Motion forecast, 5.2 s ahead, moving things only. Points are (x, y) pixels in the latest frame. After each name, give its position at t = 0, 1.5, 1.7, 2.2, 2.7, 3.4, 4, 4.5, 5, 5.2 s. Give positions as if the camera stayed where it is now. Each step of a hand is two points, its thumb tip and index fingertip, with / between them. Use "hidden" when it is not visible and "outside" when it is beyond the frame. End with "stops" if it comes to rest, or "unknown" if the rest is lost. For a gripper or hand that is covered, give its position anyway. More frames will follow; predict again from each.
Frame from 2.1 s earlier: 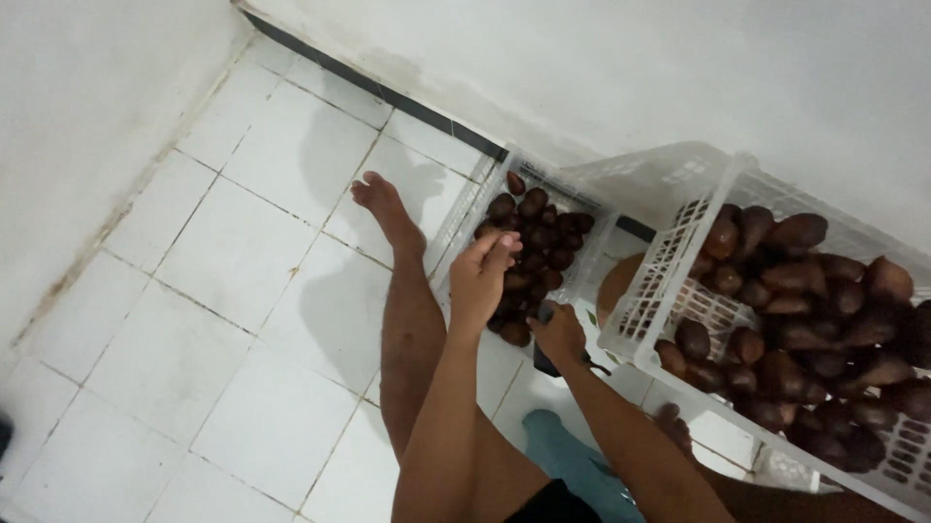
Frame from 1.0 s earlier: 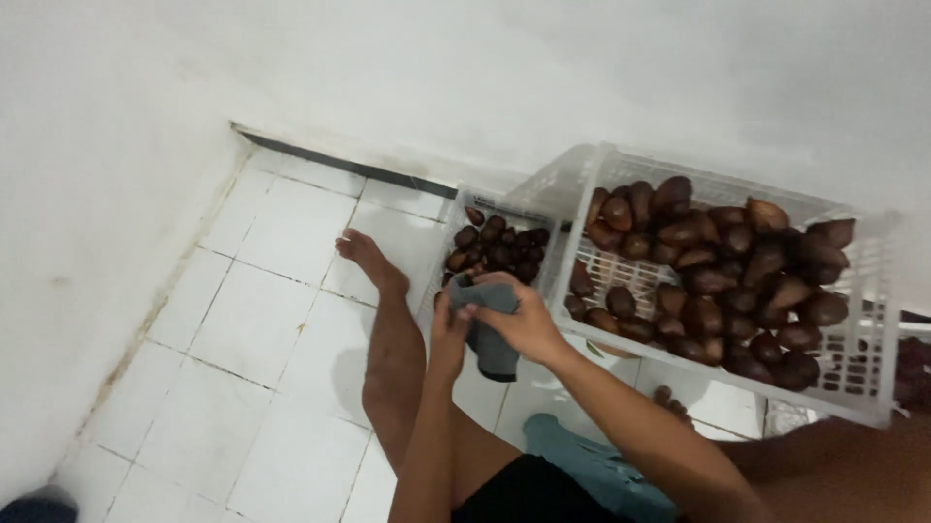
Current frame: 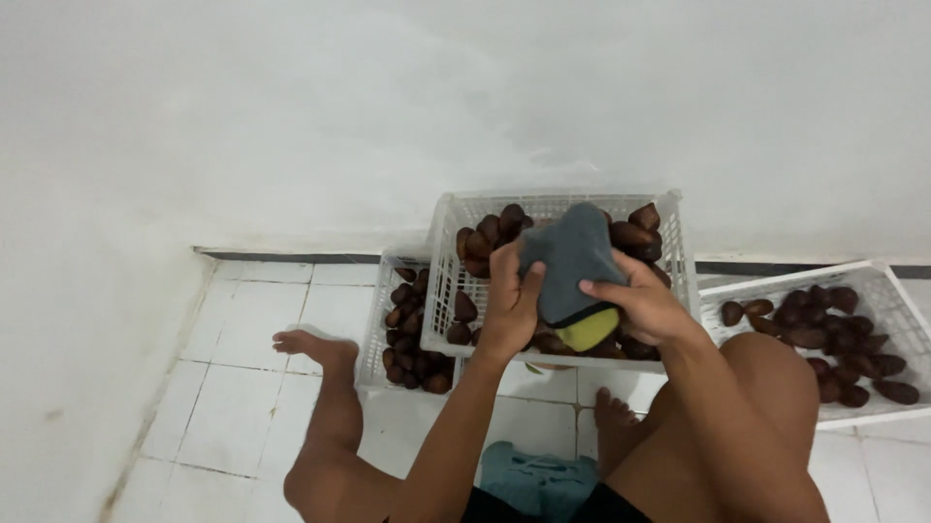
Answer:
gray and yellow cloth: (573, 270) (706, 202) (660, 210) (556, 273) (600, 252) (559, 271) (559, 276) (602, 250) (555, 287) (580, 273)
dark brown salak fruit: hidden (563, 270) (550, 274) (559, 283) (570, 293) (546, 301) (540, 293) (535, 286) (549, 302) (555, 309)
left hand: (533, 264)/(533, 231) (568, 281)/(542, 269) (544, 280)/(541, 270) (568, 296)/(552, 276) (582, 308)/(567, 271) (556, 311)/(545, 279) (551, 306)/(558, 289) (545, 301)/(513, 281) (553, 298)/(550, 305) (560, 298)/(556, 300)
right hand: (581, 286)/(578, 248) (687, 208)/(702, 190) (648, 231)/(659, 206) (550, 293)/(544, 253) (578, 252)/(600, 264) (537, 266)/(564, 288) (558, 256)/(568, 292) (604, 239)/(604, 248) (536, 292)/(560, 286) (560, 275)/(587, 282)

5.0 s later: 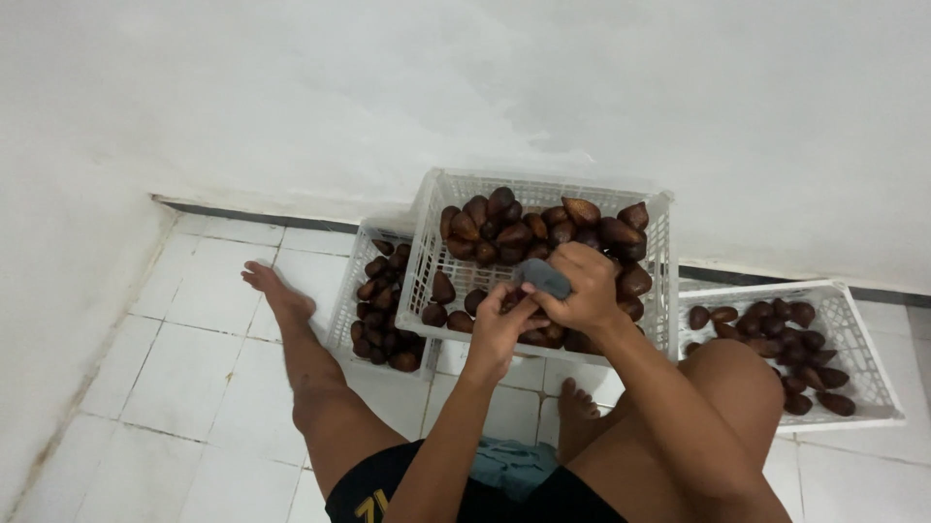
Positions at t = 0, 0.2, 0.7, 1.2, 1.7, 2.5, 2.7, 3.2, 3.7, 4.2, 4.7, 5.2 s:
gray and yellow cloth: (543, 278) (571, 266) (573, 288) (619, 258) (592, 267) (593, 261) (633, 247) (609, 255) (602, 256) (599, 258) (598, 258) (574, 261)
dark brown salak fruit: (534, 292) (539, 299) (553, 301) (566, 302) (555, 309) (562, 308) (549, 302) (523, 284) (534, 291) (538, 288) (537, 290) (533, 282)
left hand: (539, 288)/(535, 295) (546, 289)/(541, 291) (551, 288)/(559, 299) (560, 306)/(558, 295) (574, 311)/(562, 295) (575, 318)/(563, 292) (555, 308)/(554, 287) (529, 286)/(524, 266) (539, 292)/(532, 264) (540, 289)/(534, 266) (539, 288)/(532, 268) (527, 282)/(520, 272)
right hand: (522, 281)/(547, 277) (551, 266)/(575, 276) (559, 303)/(563, 280) (633, 238)/(621, 269) (572, 260)/(592, 283) (573, 248)/(583, 251) (637, 222)/(635, 260) (625, 227)/(621, 264) (612, 229)/(611, 271) (609, 231)/(609, 272) (604, 229)/(605, 271) (572, 243)/(562, 250)

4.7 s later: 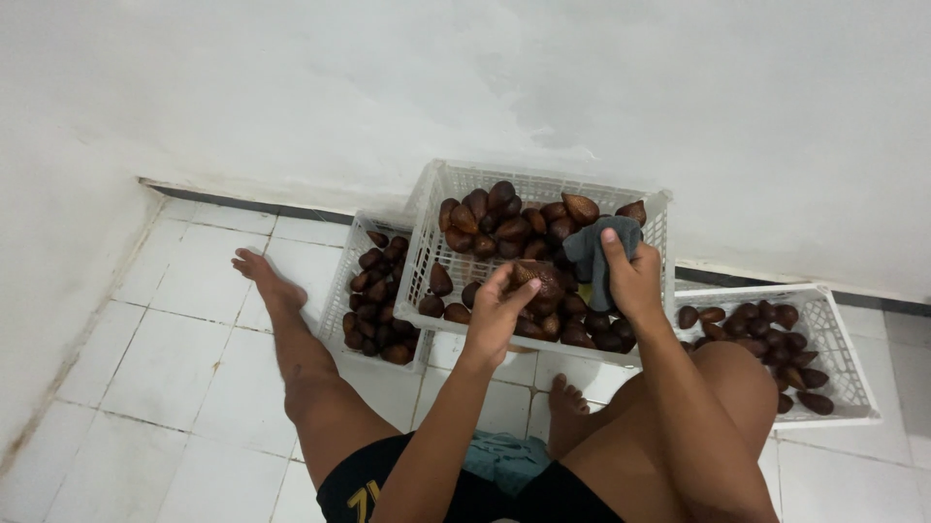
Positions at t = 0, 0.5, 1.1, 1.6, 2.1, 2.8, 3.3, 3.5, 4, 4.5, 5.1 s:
gray and yellow cloth: (599, 254) (577, 255) (562, 282) (551, 280) (573, 301) (550, 295) (570, 275) (562, 278) (555, 275) (549, 274) (540, 293)
dark brown salak fruit: (538, 283) (535, 276) (538, 277) (523, 292) (546, 283) (529, 274) (518, 268) (530, 275) (517, 270) (512, 272) (514, 301)
left hand: (541, 281)/(534, 262) (529, 275)/(522, 265) (538, 285)/(519, 274) (541, 285)/(536, 280) (547, 298)/(537, 271) (535, 303)/(536, 295) (510, 287)/(494, 269) (533, 288)/(512, 269) (514, 275)/(501, 271) (527, 281)/(503, 255) (526, 308)/(517, 286)
right hand: (607, 225)/(605, 267) (576, 237)/(564, 245) (581, 224)/(549, 239) (533, 285)/(538, 254) (563, 235)/(555, 248) (530, 255)/(541, 289) (589, 208)/(553, 227) (582, 214)/(542, 227) (569, 225)/(546, 256) (567, 226)/(545, 254) (521, 269)/(515, 262)

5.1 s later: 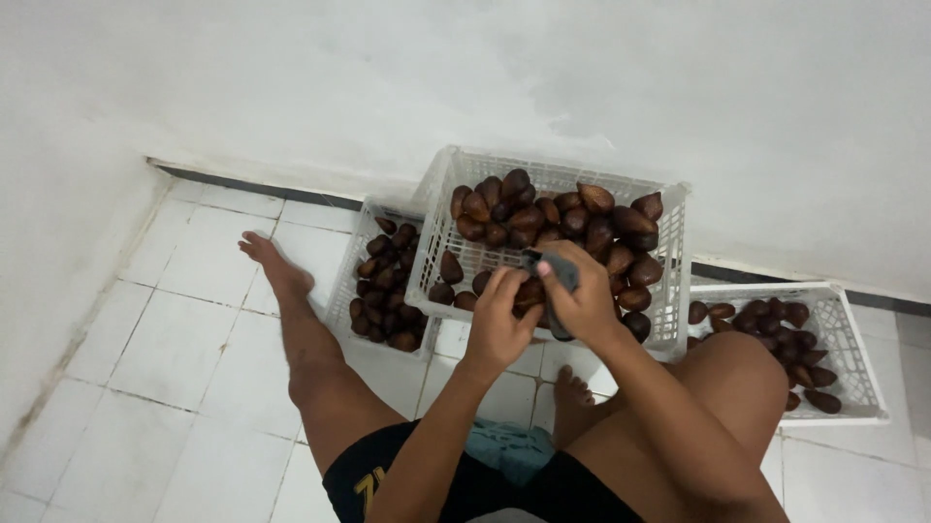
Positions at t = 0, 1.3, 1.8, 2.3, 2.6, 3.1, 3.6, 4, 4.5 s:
gray and yellow cloth: (557, 285) (531, 323) (409, 299) (362, 337) (385, 299) (395, 297) (382, 297) (332, 264) (454, 264)
dark brown salak fruit: (529, 292) (471, 339) (371, 260) (343, 306) hidden hidden hidden hidden hidden
left hand: (541, 300)/(532, 277) (466, 357)/(471, 318) (367, 280)/(372, 239) (244, 212)/(242, 202) (262, 211)/(259, 206) (277, 213)/(276, 206) (302, 223)/(297, 215) (326, 220)/(317, 205) (455, 275)/(442, 233)
right hand: (538, 260)/(532, 253) (528, 272)/(531, 305) (366, 269)/(391, 253) (329, 295)/(374, 308) (392, 259)/(410, 288) (419, 264)/(429, 283) (384, 268)/(409, 286) (339, 275)/(340, 231) (474, 268)/(476, 198)

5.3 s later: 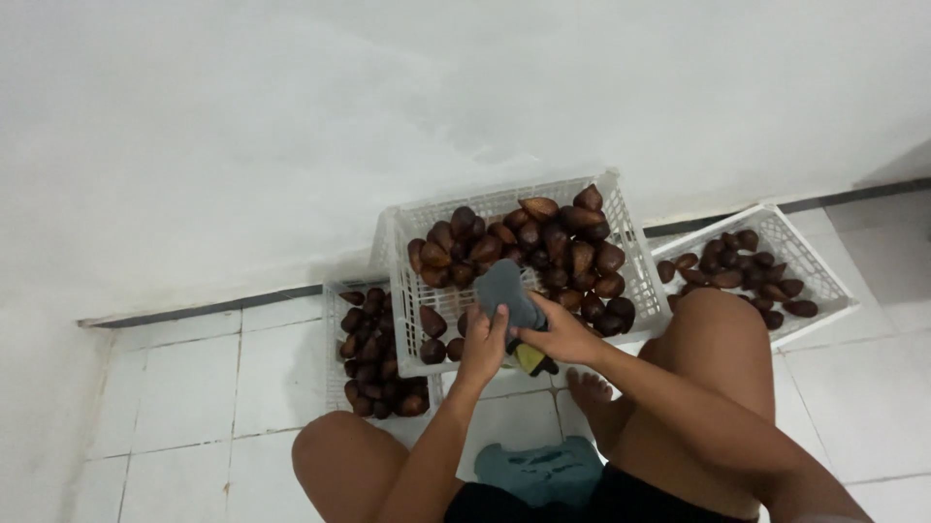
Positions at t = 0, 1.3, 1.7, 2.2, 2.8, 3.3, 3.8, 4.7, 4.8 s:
gray and yellow cloth: (512, 309) (611, 204) (573, 214) (474, 312) (500, 298) (526, 261) (468, 325) (505, 270) (502, 272)
reddish-brown pointed salak fruit: hidden hidden (518, 301) hidden hidden (482, 313) (479, 313) stops
left hand: (504, 301)/(499, 282) (546, 307)/(523, 299) (518, 317)/(513, 285) (491, 333)/(478, 303) (508, 337)/(503, 322) (495, 325)/(469, 310) (458, 318)/(462, 311) (469, 321)/(462, 316) (470, 321)/(462, 314)
right hand: (516, 328)/(502, 295) (605, 223)/(622, 191) (578, 240)/(585, 190) (478, 357)/(456, 318) (492, 300)/(503, 293) (542, 241)/(536, 244) (479, 345)/(460, 325) (513, 276)/(506, 260) (511, 279)/(502, 261)

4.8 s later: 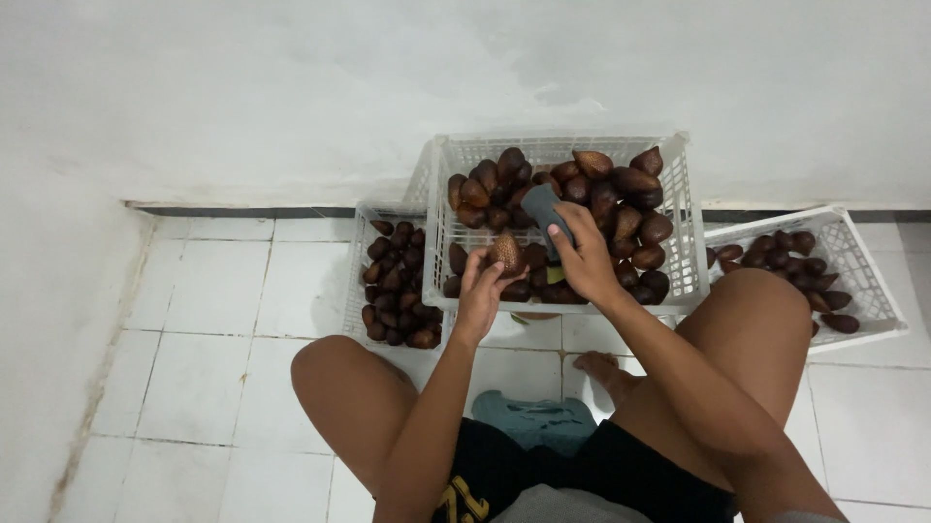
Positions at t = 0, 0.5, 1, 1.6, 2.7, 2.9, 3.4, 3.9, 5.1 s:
gray and yellow cloth: (545, 216) (543, 217) (497, 269) (535, 229) (496, 278) (502, 266) (506, 274) (537, 229) (503, 270)
left hand: (501, 262)/(495, 253) (494, 257)/(498, 243) (488, 260)/(505, 256) (497, 257)/(494, 257) (494, 254)/(507, 259) (499, 253)/(516, 252) (493, 256)/(511, 252) (495, 256)/(517, 250) (517, 273)/(518, 247)
right hand: (554, 224)/(548, 206) (550, 231)/(547, 205) (508, 288)/(494, 271) (541, 253)/(542, 228) (510, 297)/(491, 288) (513, 288)/(502, 268) (519, 295)/(505, 276) (543, 233)/(541, 217) (515, 290)/(501, 270)

